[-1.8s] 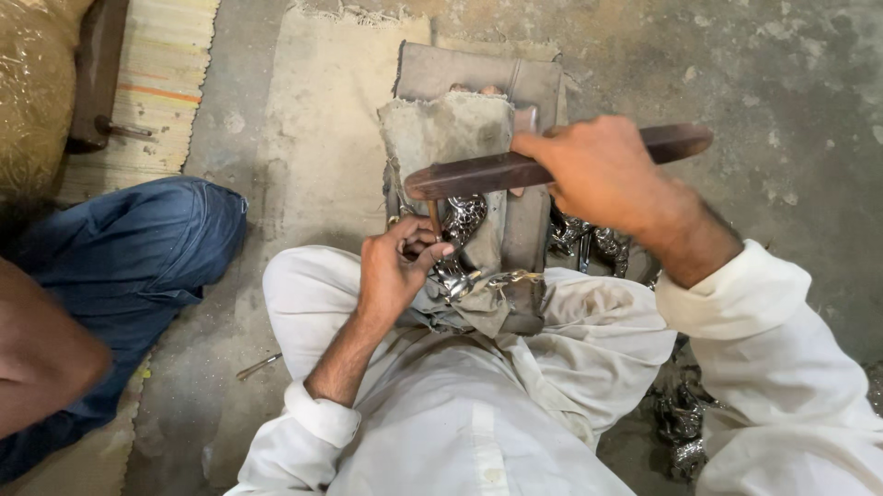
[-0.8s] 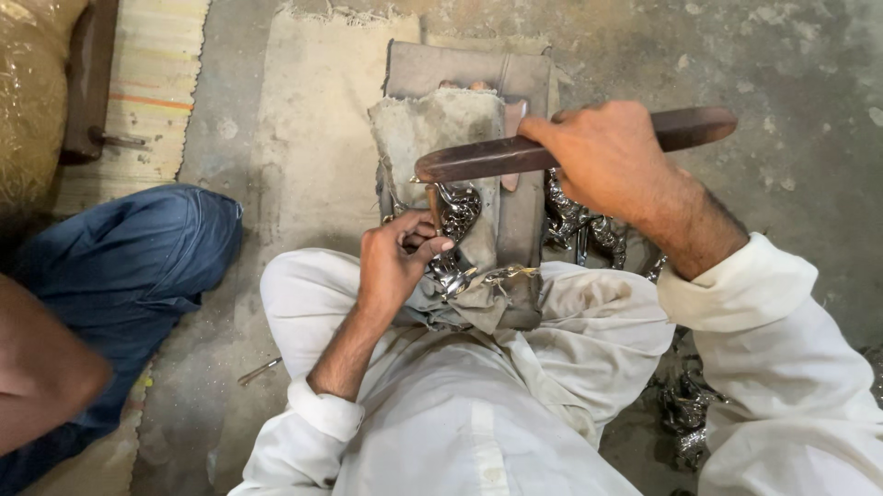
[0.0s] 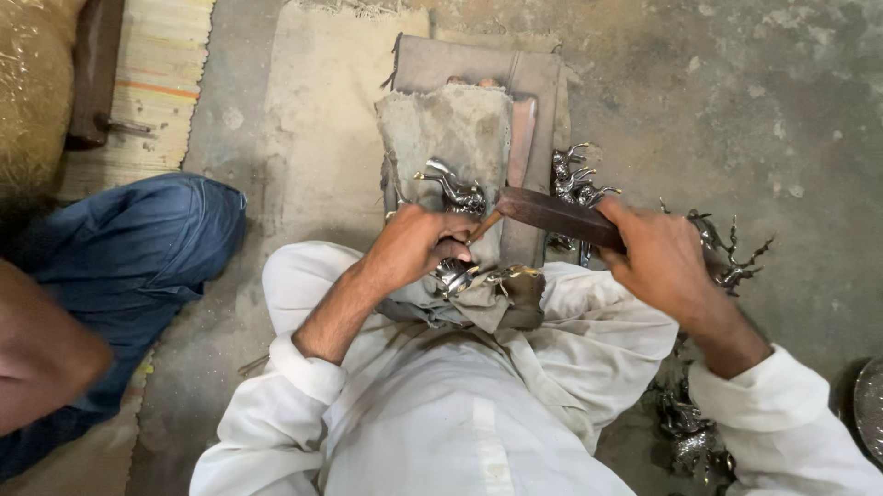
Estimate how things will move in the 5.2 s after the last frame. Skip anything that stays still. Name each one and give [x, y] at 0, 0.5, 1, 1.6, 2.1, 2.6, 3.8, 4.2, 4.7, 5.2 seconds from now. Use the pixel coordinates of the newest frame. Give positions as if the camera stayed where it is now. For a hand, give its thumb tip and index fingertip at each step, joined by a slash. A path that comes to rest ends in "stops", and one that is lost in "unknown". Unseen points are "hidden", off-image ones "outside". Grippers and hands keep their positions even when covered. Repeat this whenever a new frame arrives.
dark wooden mallet stick: [607, 231] [601, 247] [584, 221] [584, 181] [569, 170] [614, 206] [606, 309] [620, 310] [589, 300] [601, 240]
small brown chisel: [480, 230] [484, 235] [455, 224] [444, 226] [434, 229] [473, 226] [497, 266] [495, 259] [476, 237] [462, 230]
left hand: [469, 254]/[476, 229] [466, 254]/[476, 236] [455, 249]/[444, 227] [452, 247]/[438, 222] [450, 246]/[431, 231] [469, 249]/[468, 223] [463, 269]/[499, 260] [453, 265]/[495, 250] [466, 255]/[485, 228] [453, 249]/[456, 223]
right hand: [601, 239]/[607, 209] [595, 262]/[609, 237] [567, 239]/[586, 216] [567, 192]/[553, 160] [569, 189]/[551, 149] [614, 229]/[598, 188] [591, 304]/[608, 291] [598, 301]/[624, 298] [584, 316]/[596, 295] [597, 250]/[597, 212]

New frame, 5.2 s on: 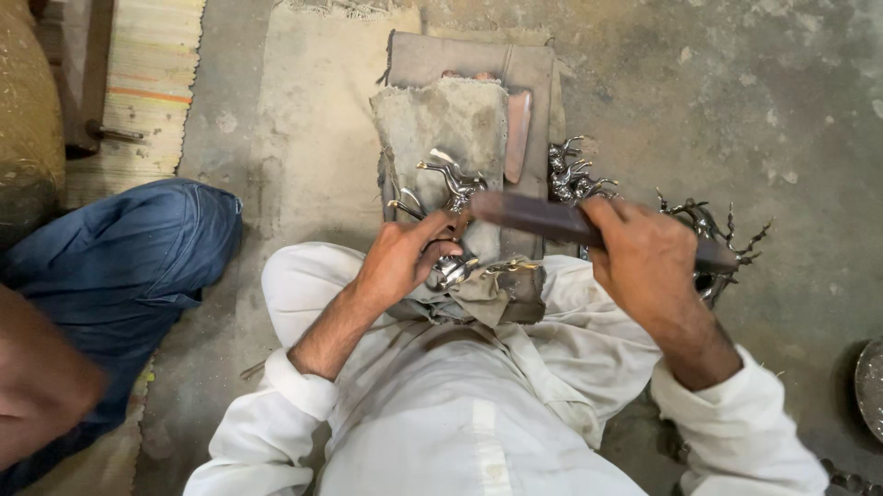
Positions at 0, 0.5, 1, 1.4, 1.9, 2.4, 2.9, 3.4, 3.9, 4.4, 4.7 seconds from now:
dark wooden mallet stick: [600, 231] [594, 208] [568, 219] [550, 173] [593, 148] [610, 169] [559, 151] [528, 103] [500, 121] [526, 134] [539, 124]
small brown chisel: [461, 226] [466, 235] [416, 221] [414, 237] [444, 206] [459, 203] [406, 216] [404, 236] [405, 235] [406, 230] [426, 215]
left hand: [453, 245]/[454, 219] [456, 255]/[463, 229] [440, 230]/[417, 226] [440, 235]/[423, 228] [456, 228]/[444, 198] [460, 229]/[453, 199] [434, 230]/[414, 217] [436, 231]/[413, 231] [439, 234]/[415, 238] [441, 236]/[420, 233] [448, 233]/[428, 220]
right hand: [596, 242]/[595, 204] [599, 231]/[590, 193] [560, 242]/[572, 215] [535, 181]/[512, 154] [580, 160]/[553, 135] [594, 182]/[578, 149] [551, 171]/[524, 135] [498, 137]/[476, 114] [481, 146]/[452, 124] [514, 173]/[482, 129] [519, 148]/[498, 119]

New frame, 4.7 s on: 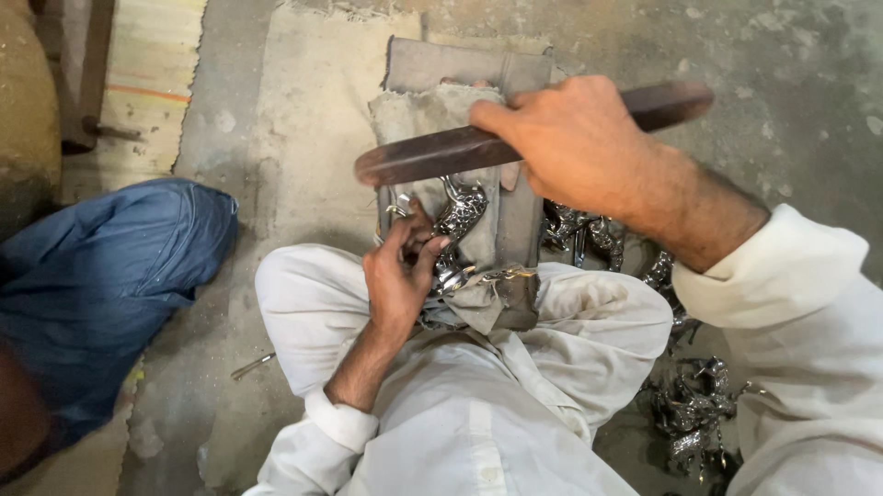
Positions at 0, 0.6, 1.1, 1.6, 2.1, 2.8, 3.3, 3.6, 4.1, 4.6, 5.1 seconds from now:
dark wooden mallet stick: [534, 134] [566, 133] [572, 134] [580, 147] [596, 172] [530, 126] [535, 132] [535, 143] [539, 147] [564, 150] [556, 176]
small brown chisel: [421, 220] [430, 207] [431, 213] [442, 216] [421, 220] [402, 239] [404, 239] [405, 241] [417, 252] [394, 245] [409, 197]
left hand: [443, 238]/[423, 225] [447, 236]/[430, 210] [445, 240]/[430, 214] [451, 242]/[442, 216] [442, 241]/[425, 227] [437, 245]/[412, 244] [439, 245]/[414, 245] [439, 246]/[416, 242] [445, 258]/[426, 250] [426, 244]/[405, 247] [435, 221]/[416, 201]
right hand: [514, 157]/[494, 128] [558, 155]/[521, 121] [563, 158]/[547, 124] [567, 171]/[543, 132] [581, 193]/[553, 165] [497, 154]/[474, 134] [499, 154]/[481, 135] [513, 166]/[485, 142] [513, 169]/[488, 151] [530, 179]/[509, 157] [552, 199]/[532, 166]

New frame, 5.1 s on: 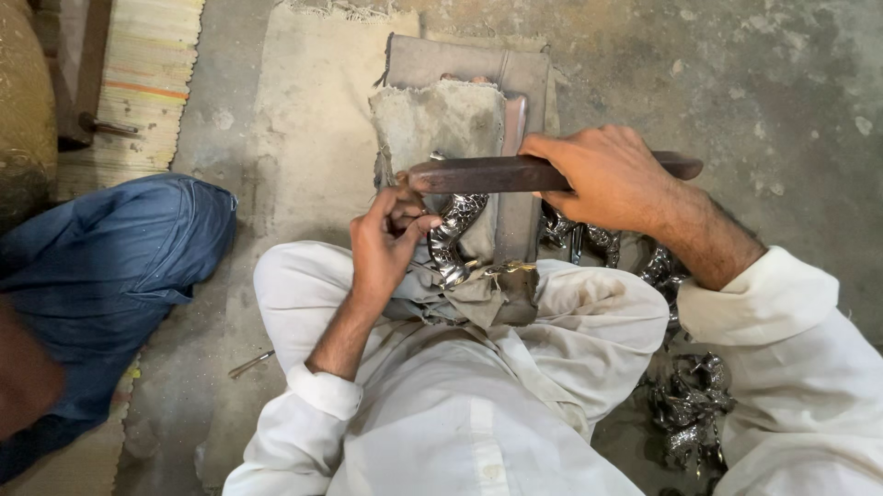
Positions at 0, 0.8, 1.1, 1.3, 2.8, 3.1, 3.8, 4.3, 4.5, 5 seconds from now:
dark wooden mallet stick: [555, 172] [587, 153] [580, 148] [566, 140] [616, 150] [562, 146] [534, 108] [577, 124] [597, 143] [601, 141]
small brown chisel: [408, 194] [446, 195] [437, 188] [429, 188] [421, 202] [391, 195] [397, 198] [430, 185] [446, 183] [456, 190]
left hand: [434, 218]/[415, 198] [447, 218]/[443, 185] [445, 216]/[436, 184] [439, 215]/[427, 189] [439, 212]/[424, 198] [421, 209]/[397, 209] [427, 210]/[405, 205] [445, 212]/[429, 188] [449, 214]/[442, 185] [455, 220]/[450, 193]
right hand: [551, 195]/[531, 162] [574, 168]/[550, 134] [568, 163]/[548, 125] [559, 158]/[527, 120] [587, 170]/[564, 142] [554, 166]/[528, 128] [488, 131]/[467, 105] [562, 147]/[527, 109] [578, 155]/[552, 119] [588, 175]/[607, 142]

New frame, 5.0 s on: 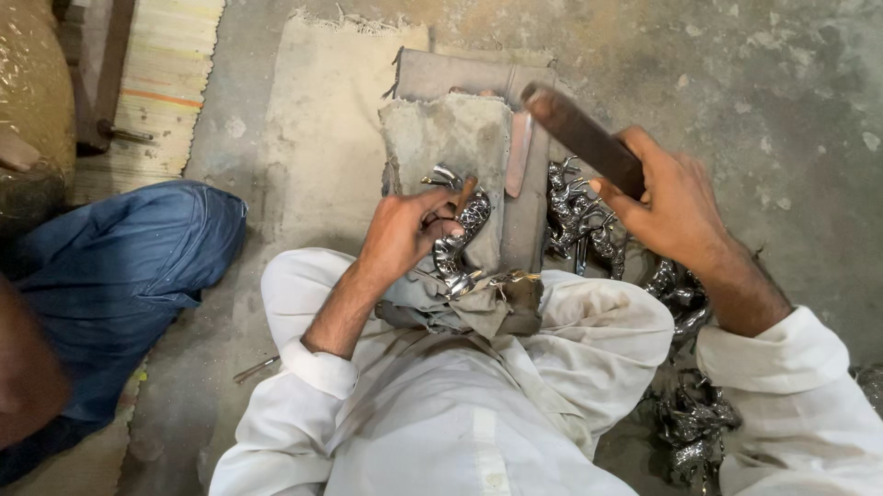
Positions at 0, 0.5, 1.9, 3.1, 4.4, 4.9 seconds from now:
dark wooden mallet stick: [607, 154] [590, 203] [578, 287] [565, 281] [573, 300] [585, 301]
small brown chisel: [462, 200] [460, 206] [371, 198] [378, 186] [490, 254] [461, 211]
shiny metal deer figurine: [462, 231] [462, 231] [457, 232] [450, 241] stops
left hand: [461, 229]/[456, 202] [458, 233]/[455, 206] [395, 223]/[387, 205] [403, 226]/[393, 205] [464, 266]/[488, 250] [459, 234]/[461, 211]
right hand: [594, 187]/[612, 155] [583, 219]/[590, 191] [547, 296]/[558, 283] [536, 280]/[538, 271] [568, 312]/[586, 288] [571, 312]/[579, 276]

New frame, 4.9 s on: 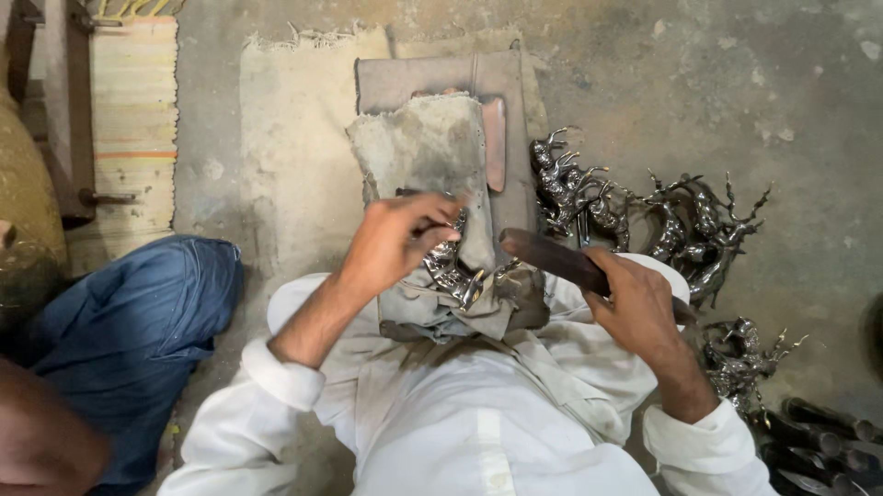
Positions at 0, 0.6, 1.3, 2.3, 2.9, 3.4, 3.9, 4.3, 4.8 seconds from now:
dark wooden mallet stick: [596, 276] [537, 178] [593, 168] [612, 237] [604, 252] [584, 241] [557, 170] [588, 155] [613, 163]
small brown chisel: [453, 211] [414, 227] [449, 211] [488, 231] [495, 234] [427, 216] [422, 233] [440, 211] [460, 217]
left hand: [455, 235]/[453, 211] [436, 241]/[417, 230] [453, 239]/[448, 208] [472, 257]/[480, 234] [470, 253]/[490, 232] [448, 237]/[431, 225] [442, 243]/[424, 229] [452, 237]/[439, 210] [457, 243]/[453, 217]
right hand: [583, 289]/[585, 252] [533, 189]/[527, 151] [584, 194]/[570, 153] [593, 253]/[611, 232] [598, 266]/[605, 238] [578, 261]/[591, 235] [540, 187]/[517, 164] [576, 174]/[555, 140] [596, 186]/[612, 160]

